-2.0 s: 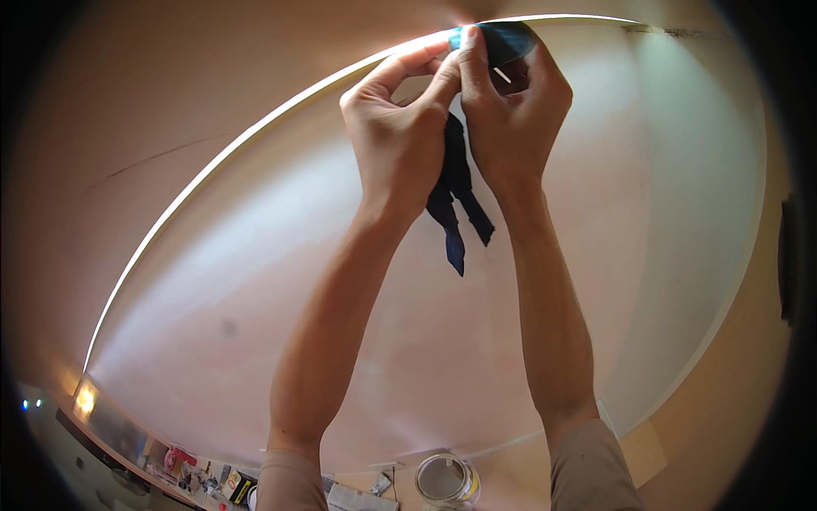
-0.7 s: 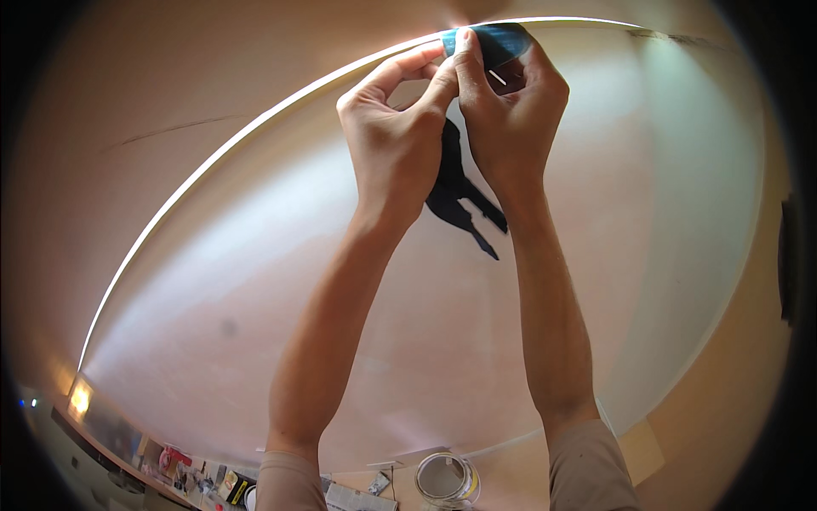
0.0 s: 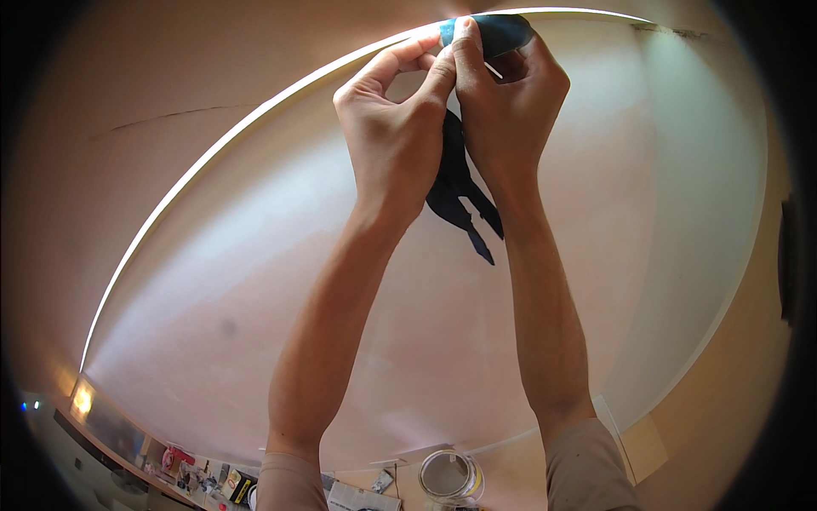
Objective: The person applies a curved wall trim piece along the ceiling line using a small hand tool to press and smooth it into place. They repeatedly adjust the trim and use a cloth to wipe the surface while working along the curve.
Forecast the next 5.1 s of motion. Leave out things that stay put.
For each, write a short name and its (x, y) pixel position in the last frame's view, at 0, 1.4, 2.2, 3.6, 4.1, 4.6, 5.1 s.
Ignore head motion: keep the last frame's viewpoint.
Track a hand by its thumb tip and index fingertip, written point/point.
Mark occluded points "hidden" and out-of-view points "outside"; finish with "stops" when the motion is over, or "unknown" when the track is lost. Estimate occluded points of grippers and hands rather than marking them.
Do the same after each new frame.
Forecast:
teal plastic scraper: (490, 33) (454, 26) (461, 31) (465, 36) (450, 37) (432, 44) (439, 40)
dark navy cloth: (452, 179) (418, 176) (426, 187) (430, 212) (415, 213) (408, 211) (402, 211)
left hand: (449, 57)/(444, 46) (413, 51)/(413, 44) (420, 58)/(419, 48) (427, 73)/(421, 51) (405, 86)/(395, 57) (393, 77)/(378, 70) (385, 76)/(379, 65)
right hand: (465, 26)/(464, 31) (430, 22)/(434, 24) (432, 23)/(433, 27) (444, 26)/(445, 34) (418, 28)/(425, 35) (412, 36)/(418, 47) (415, 33)/(413, 46)

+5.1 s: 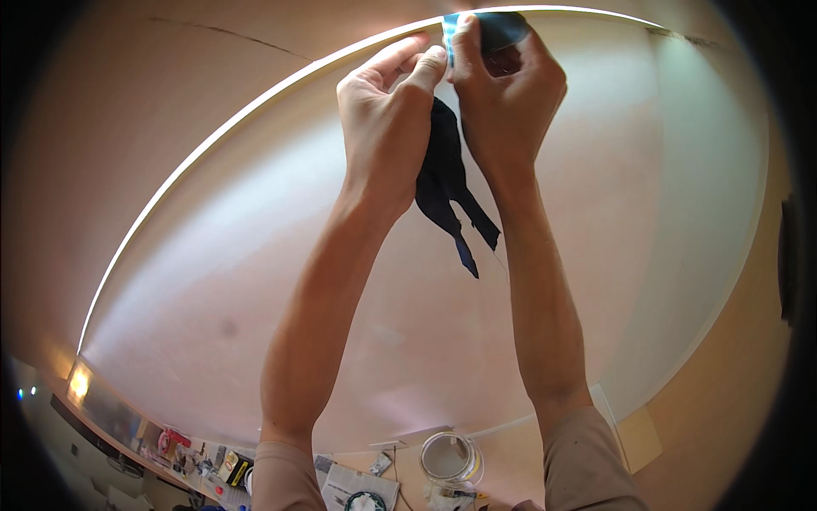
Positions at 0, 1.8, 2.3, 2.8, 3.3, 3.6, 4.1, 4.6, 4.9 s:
teal plastic scraper: (489, 31) (550, 18) (543, 9) (520, 14) (516, 15) (518, 18) (509, 18) stops
dark navy cloth: (442, 175) (483, 157) (478, 154) (466, 155) (468, 156) (466, 157) stops
left hand: (440, 54)/(425, 46) (505, 59)/outside (492, 57)/outside (471, 57)/(475, 6) (463, 62)/(469, 6) (461, 64)/(473, 10) (457, 66)/(462, 14) stops
right hand: (470, 21)/(464, 32) (527, 3)/(513, 13) outside/(509, 7) (488, 6)/(484, 25) (482, 7)/(478, 27) (486, 6)/(480, 26) (476, 10)/(473, 30) stops

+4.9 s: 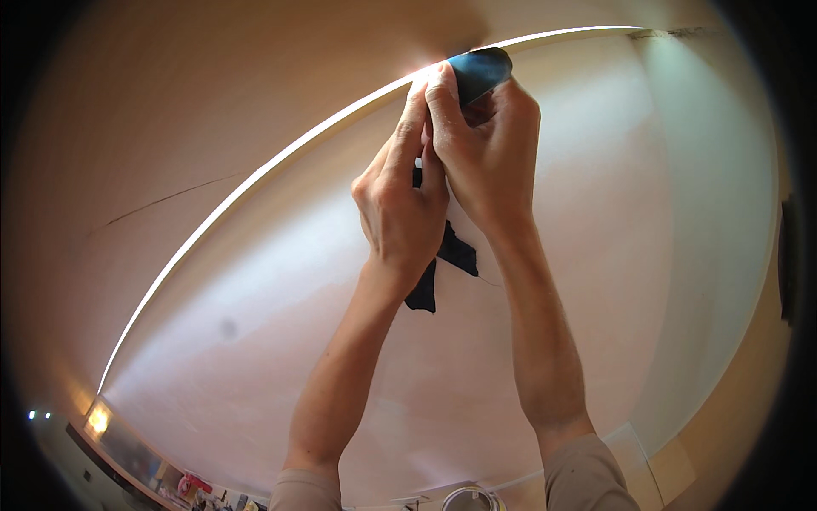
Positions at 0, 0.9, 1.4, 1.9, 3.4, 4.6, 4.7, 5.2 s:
teal plastic scraper: (472, 74) (460, 87) (458, 89) (465, 93) (454, 105) (444, 102) (446, 105) (514, 140)
dark navy cloth: (446, 247) (444, 248) (443, 250) (445, 252) (441, 267) (432, 276) (434, 277) (455, 266)
left hand: (429, 138)/(417, 79) (427, 149)/(415, 90) (429, 149)/(416, 92) (431, 156)/(418, 98) (435, 162)/(407, 110) (443, 166)/(408, 123) (443, 167)/(408, 124) (491, 183)/(466, 120)
right hand: (431, 71)/(431, 99) (420, 88)/(426, 112) (419, 89)/(426, 108) (426, 91)/(429, 113) (419, 104)/(421, 128) (411, 102)/(416, 131) (414, 100)/(419, 131) (498, 129)/(488, 161)

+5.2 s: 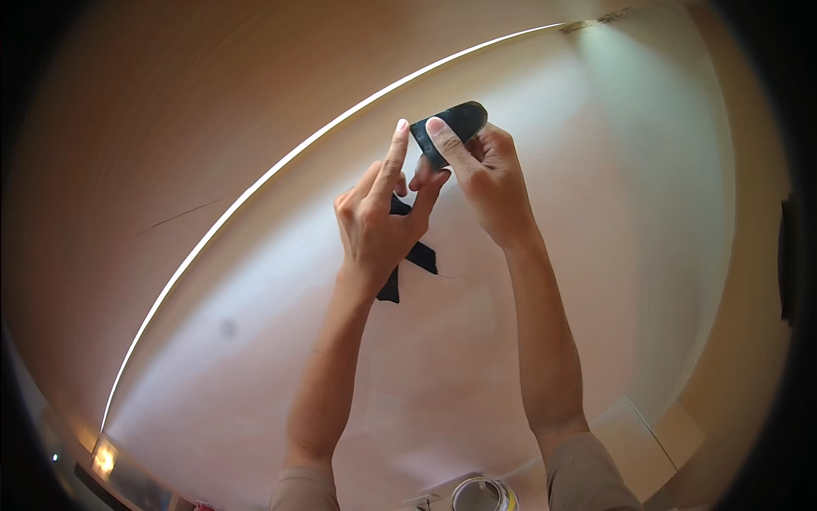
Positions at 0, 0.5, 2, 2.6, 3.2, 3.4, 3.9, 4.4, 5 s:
teal plastic scraper: (449, 130) (494, 61) (526, 41) (521, 39) (520, 40) (506, 48) (501, 45) (501, 48) (493, 49)
left hand: (439, 174)/(406, 119) (414, 159)/(411, 117) (400, 165)/(408, 146) (397, 165)/(403, 146) stops
right hand: (433, 122)/(429, 153) (479, 53)/(469, 76) (504, 25)/(492, 45) (500, 28)/(486, 42) (493, 31)/(483, 43) (486, 37)/(474, 52) (479, 39)/(476, 64) (477, 40)/(469, 62) (473, 39)/(467, 65)

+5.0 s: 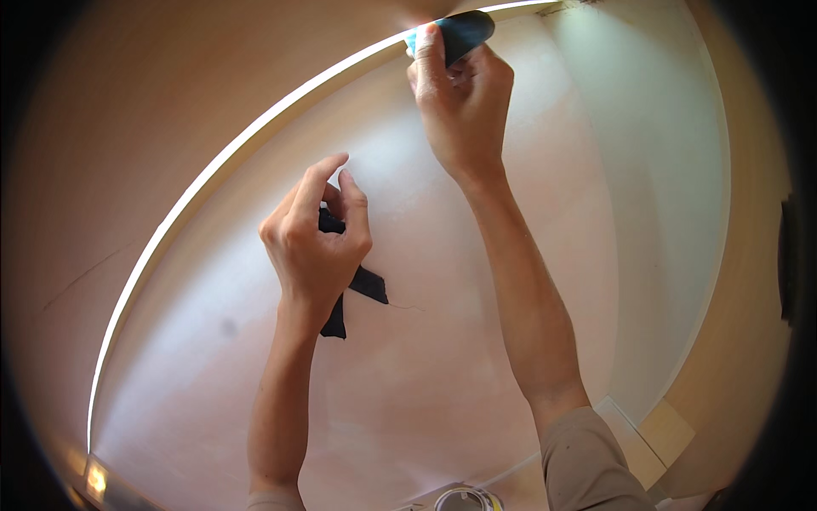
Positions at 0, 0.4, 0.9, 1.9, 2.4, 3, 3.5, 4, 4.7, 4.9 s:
teal plastic scraper: (453, 36) (450, 36) (447, 39) (422, 60) (428, 95) (417, 119) (381, 174) (540, 71) (564, 203) (506, 348)
dark navy cloth: (357, 280) (359, 278) (358, 278) (361, 279) (359, 280) (348, 277) (348, 271) (337, 274) (342, 271) (332, 275)
left hand: (342, 179)/(345, 161) (344, 177)/(346, 159) (344, 177)/(345, 157) (346, 176)/(348, 158) (347, 175)/(350, 160) (314, 179)/(321, 168) (339, 167)/(339, 185) (304, 172)/(304, 217) (310, 162)/(316, 198) (314, 163)/(320, 196)
right hand: (428, 24)/(422, 56) (425, 29)/(421, 63) (414, 31)/(407, 64) (385, 50)/(371, 76) (399, 84)/(384, 86) (389, 132)/(365, 74) (355, 183)/(370, 205) (531, 53)/(514, 66) (552, 190)/(545, 201) (497, 340)/(488, 336)

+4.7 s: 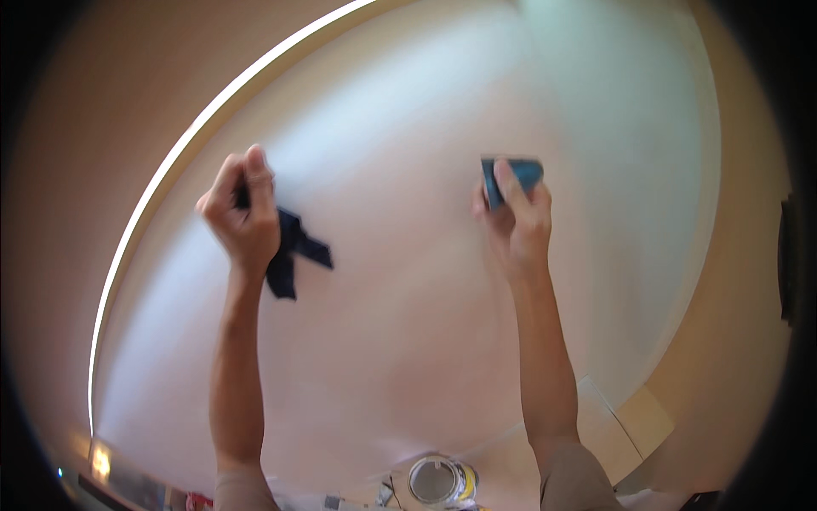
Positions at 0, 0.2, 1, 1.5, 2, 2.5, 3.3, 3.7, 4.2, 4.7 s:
teal plastic scraper: (509, 179) (447, 320) (439, 504) (475, 473) (363, 464) (409, 438) (278, 321) stops
dark navy cloth: (288, 243) (278, 246) outside outside (402, 506) (437, 471) (517, 5) outside outside outside
left hand: (257, 149)/(267, 179) (256, 151)/(267, 177) outside/(369, 478) (370, 500)/(376, 496) (381, 490)/(384, 483) (416, 453)/(415, 440) (282, 329)/(283, 320) stops
right hand: (496, 165)/(489, 176) (437, 312)/(430, 306) (405, 504)/(410, 487) (459, 466)/(441, 456) (375, 473)/(377, 466) (423, 465)/(428, 454) outside outside outside outside

